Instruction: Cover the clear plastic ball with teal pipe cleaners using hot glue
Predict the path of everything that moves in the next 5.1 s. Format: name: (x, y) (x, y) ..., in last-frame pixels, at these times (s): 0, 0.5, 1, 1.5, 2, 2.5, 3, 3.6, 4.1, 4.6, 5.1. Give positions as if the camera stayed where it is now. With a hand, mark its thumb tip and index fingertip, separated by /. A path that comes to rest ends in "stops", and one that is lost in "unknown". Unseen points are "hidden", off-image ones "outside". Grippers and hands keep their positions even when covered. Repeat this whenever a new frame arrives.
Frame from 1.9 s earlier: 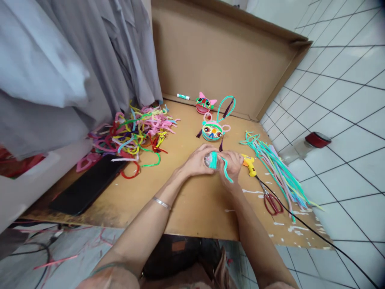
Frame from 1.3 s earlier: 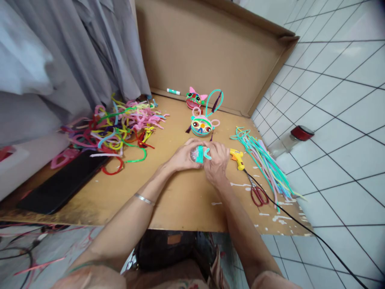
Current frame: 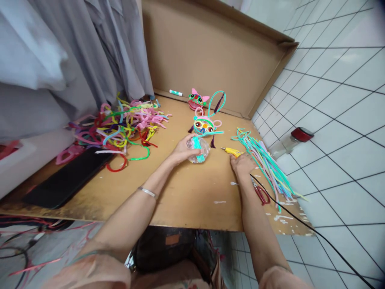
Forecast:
clear plastic ball with teal band: (198, 149) (199, 150) (200, 155) (201, 155) (201, 155) (203, 160) (201, 143) (202, 146) (203, 147) stops
teal pipe cleaner: (211, 134) (212, 142) (213, 147) (214, 150) (216, 149) (220, 154) (210, 131) (210, 135) (213, 139) (216, 141) (217, 142)
yellow hot glue gun: (235, 153) (234, 144) (228, 143) (228, 144) (228, 148) (231, 151) (223, 135) (222, 130) (227, 133) (226, 136) (224, 135)
left hand: (201, 152)/(199, 137) (203, 155)/(201, 139) (204, 159)/(204, 143) (205, 160)/(205, 144) (205, 161)/(205, 143) (207, 164)/(206, 147) (205, 146)/(203, 132) (206, 149)/(203, 134) (207, 152)/(205, 136) stops
right hand: (232, 156)/(243, 156) (231, 149)/(237, 148) (225, 149)/(233, 146) (225, 151)/(233, 148) (225, 153)/(233, 151) (227, 155)/(235, 150) (223, 139)/(229, 136) (222, 136)/(227, 131) (227, 139)/(233, 133) stops

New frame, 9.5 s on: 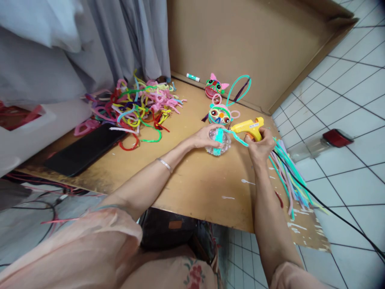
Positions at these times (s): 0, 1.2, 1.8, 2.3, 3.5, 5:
teal pipe cleaner: (235, 136) (235, 137) (235, 137) (235, 137) (240, 145) (231, 148)
yellow hot glue gun: (249, 128) (248, 128) (248, 127) (249, 141) (258, 147) (258, 147)
right hand: (248, 136)/(255, 132) (248, 136)/(253, 132) (248, 136)/(254, 132) (246, 143)/(253, 144) (233, 135)/(228, 140) (223, 140)/(221, 144)

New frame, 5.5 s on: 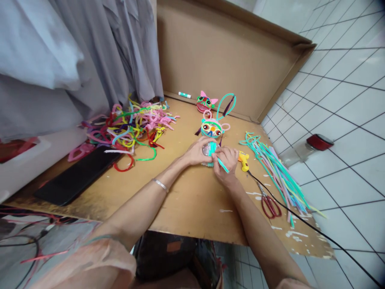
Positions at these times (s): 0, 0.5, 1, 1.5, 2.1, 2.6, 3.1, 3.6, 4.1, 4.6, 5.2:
teal pipe cleaner: (221, 162) (224, 165) (223, 166) (224, 165) (224, 164) (231, 163) (233, 152) (235, 148) (233, 149) (222, 150) (221, 149)
left hand: (213, 159)/(216, 144) (213, 159)/(217, 145) (213, 159)/(218, 143) (214, 157)/(216, 143) (215, 157)/(218, 146) (217, 170)/(220, 146) (218, 165)/(219, 146) (218, 167)/(219, 148) (217, 166)/(220, 147) (217, 165)/(218, 146) (219, 164)/(218, 146)
right hand: (214, 155)/(213, 158) (217, 155)/(215, 158) (216, 156)/(214, 157) (217, 155)/(215, 156) (217, 155)/(216, 156) (223, 154)/(218, 157) (224, 150)/(221, 153) (225, 149)/(223, 156) (223, 149)/(221, 157) (220, 152)/(217, 151) (222, 152)/(218, 151)

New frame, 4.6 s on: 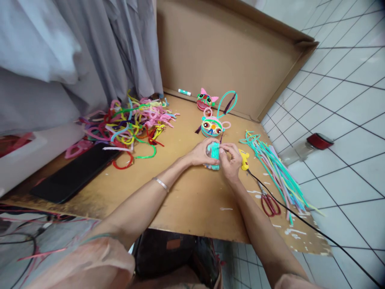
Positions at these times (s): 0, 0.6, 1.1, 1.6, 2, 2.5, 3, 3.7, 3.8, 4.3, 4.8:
right hand: (221, 150)/(218, 149) (223, 150)/(219, 149) (226, 148)/(222, 148) (238, 127)/(237, 127) (241, 100)/(239, 99) (235, 98)/(235, 96) (232, 94)/(232, 93) stops

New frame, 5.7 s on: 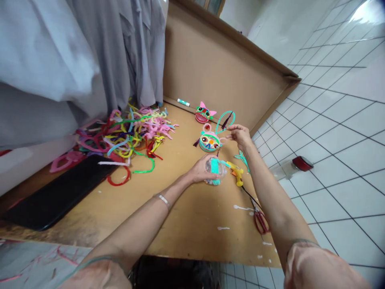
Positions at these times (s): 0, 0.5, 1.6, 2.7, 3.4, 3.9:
teal pipe cleaner: (224, 163) (224, 162) (224, 163) (229, 166) (231, 174) (238, 176)
right hand: (231, 133)/(230, 129) (224, 130)/(223, 123) (232, 172)/(230, 170) stops

